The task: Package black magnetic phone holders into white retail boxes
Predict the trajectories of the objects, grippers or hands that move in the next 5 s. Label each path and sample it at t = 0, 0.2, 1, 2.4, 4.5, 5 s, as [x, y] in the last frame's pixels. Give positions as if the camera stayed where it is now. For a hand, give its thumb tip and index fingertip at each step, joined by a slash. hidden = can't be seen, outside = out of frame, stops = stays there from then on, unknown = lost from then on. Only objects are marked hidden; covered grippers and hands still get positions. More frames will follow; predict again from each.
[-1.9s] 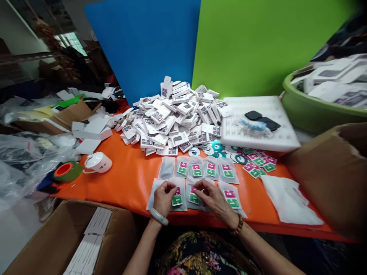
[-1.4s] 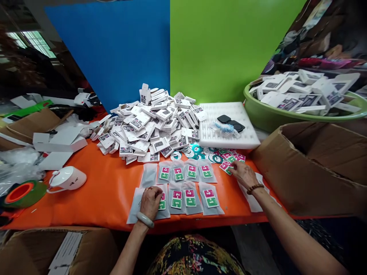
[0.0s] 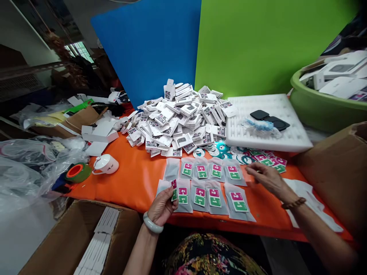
pink and green wipe packet: [174, 191] [171, 191] [163, 197] stops
left hand: [175, 189]/[175, 192] [171, 190]/[170, 193] [161, 191]/[159, 197] [159, 192]/[157, 196] unknown

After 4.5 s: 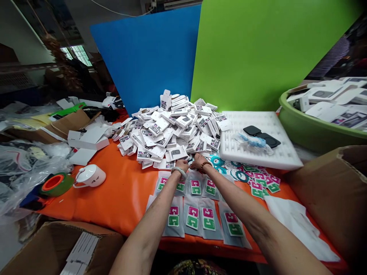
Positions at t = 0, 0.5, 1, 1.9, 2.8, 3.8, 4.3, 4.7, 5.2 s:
stack of teal and white rings: hidden hidden [207, 167] [183, 211] [151, 237] [150, 233] [151, 240] [151, 240] [146, 253]
white metal ring: hidden hidden hidden hidden hidden [165, 219] [180, 184] stops
teal metal ring: hidden hidden hidden hidden hidden hidden [166, 229] [165, 227] [162, 214]
right hand: [190, 163]/[193, 159] [200, 153]/[199, 152] [211, 168]/[213, 165] [185, 204]/[186, 201] [164, 182]/[166, 182] [164, 220]/[170, 217] [179, 183]/[185, 182] [176, 191]/[178, 194] [163, 210]/[166, 209]

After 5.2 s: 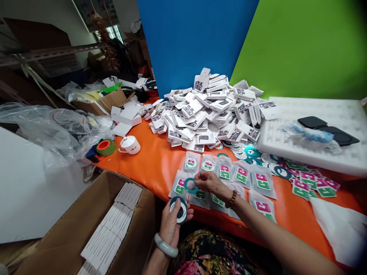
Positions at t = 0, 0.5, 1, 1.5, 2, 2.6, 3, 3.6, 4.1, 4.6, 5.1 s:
stack of teal and white rings: [178, 209] [177, 212] [188, 206] [188, 209] [188, 209] [205, 204] [212, 204] [207, 203] [207, 207] [220, 205] [219, 209]
teal metal ring: [192, 186] [180, 187] stops
left hand: [182, 198]/[183, 199] [180, 201]/[179, 202] [189, 198]/[191, 198] [192, 204]/[190, 202] [191, 203]/[189, 203] [213, 197]/[207, 197] [216, 197]/[213, 198] [216, 197]/[211, 197] [207, 197]/[209, 201] [221, 197]/[221, 199] [223, 202]/[218, 203]
right hand: [194, 182]/[196, 182] [185, 181]/[183, 181] [194, 199]/[198, 200] [205, 190]/[211, 192] [206, 183]/[204, 185] [227, 172]/[229, 174] [228, 165]/[228, 167] [225, 190]/[227, 191] [224, 188]/[222, 188] [226, 202]/[229, 205] [245, 200]/[246, 201]

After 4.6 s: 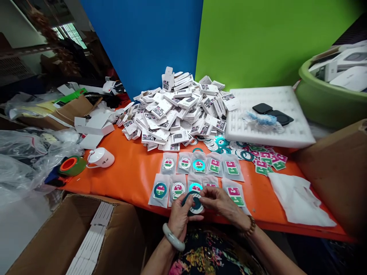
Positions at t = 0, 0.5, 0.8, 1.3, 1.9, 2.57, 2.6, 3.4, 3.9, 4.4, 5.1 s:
stack of teal and white rings: [193, 202] [193, 206] [196, 206] [194, 206] [193, 209] [198, 204] [198, 204] [207, 196] [211, 205] [215, 205] [207, 216]
white metal ring: hidden [212, 199] [211, 202] [209, 205] [212, 191] stops
teal metal ring: hidden hidden hidden hidden hidden [219, 174] [218, 171] [216, 165] stops
left hand: [193, 194]/[195, 195] [195, 198]/[193, 200] [202, 200]/[199, 198] [203, 202]/[197, 199] [195, 203]/[189, 201] [206, 197]/[199, 197] [206, 197]/[199, 197] [211, 188]/[208, 189] [215, 195]/[213, 193] [224, 195]/[220, 198] [214, 202]/[211, 209]
right hand: [198, 199]/[201, 200] [214, 192]/[216, 192] [214, 194]/[215, 194] [212, 201]/[216, 201] [215, 187]/[215, 188] [218, 171]/[220, 169] [219, 167]/[221, 166] [215, 192]/[216, 190] [235, 164]/[236, 163] [222, 203]/[225, 205] [224, 192]/[227, 192]

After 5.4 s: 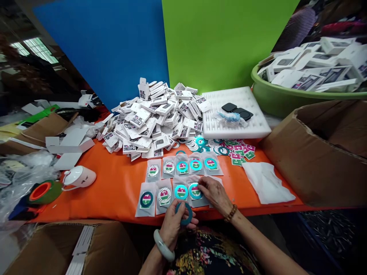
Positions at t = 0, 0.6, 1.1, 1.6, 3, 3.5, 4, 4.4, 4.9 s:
stack of teal and white rings: [183, 213] [192, 217] [198, 219] [186, 189] [188, 188] [188, 188] [189, 188] [192, 188] [214, 172]
teal and white metal ring: [196, 191] [195, 191] [195, 191] [195, 192] [197, 192] [214, 188] [216, 191] stops
left hand: [187, 200]/[187, 205] [196, 204]/[195, 211] [198, 204]/[200, 213] [186, 179]/[186, 187] [188, 178]/[189, 185] [188, 178]/[189, 186] [188, 178]/[189, 186] [192, 179]/[192, 187] [204, 189]/[202, 188]
right hand: [199, 185]/[199, 185] [204, 204]/[208, 212] [200, 211]/[205, 217] [198, 187]/[195, 187] [201, 200]/[195, 189] [216, 184]/[212, 183] [219, 185]/[219, 189] [217, 185]/[215, 186] [217, 169]/[218, 168]

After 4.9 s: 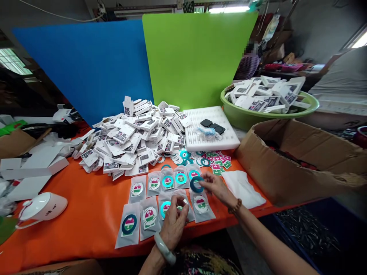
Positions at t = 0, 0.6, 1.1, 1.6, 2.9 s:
white foam tray: [209, 128] [209, 128] [209, 128] [209, 128] [216, 122]
stack of teal and white rings: [197, 184] [205, 161] hidden hidden hidden
left hand: [187, 203]/[186, 203] [173, 207]/[172, 206] [179, 210]/[178, 211] [193, 171]/[192, 173] [199, 121]/[201, 124]
right hand: [199, 181]/[201, 180] [204, 164]/[203, 162] [192, 162]/[189, 160] [214, 149]/[213, 153] [209, 150]/[211, 148]

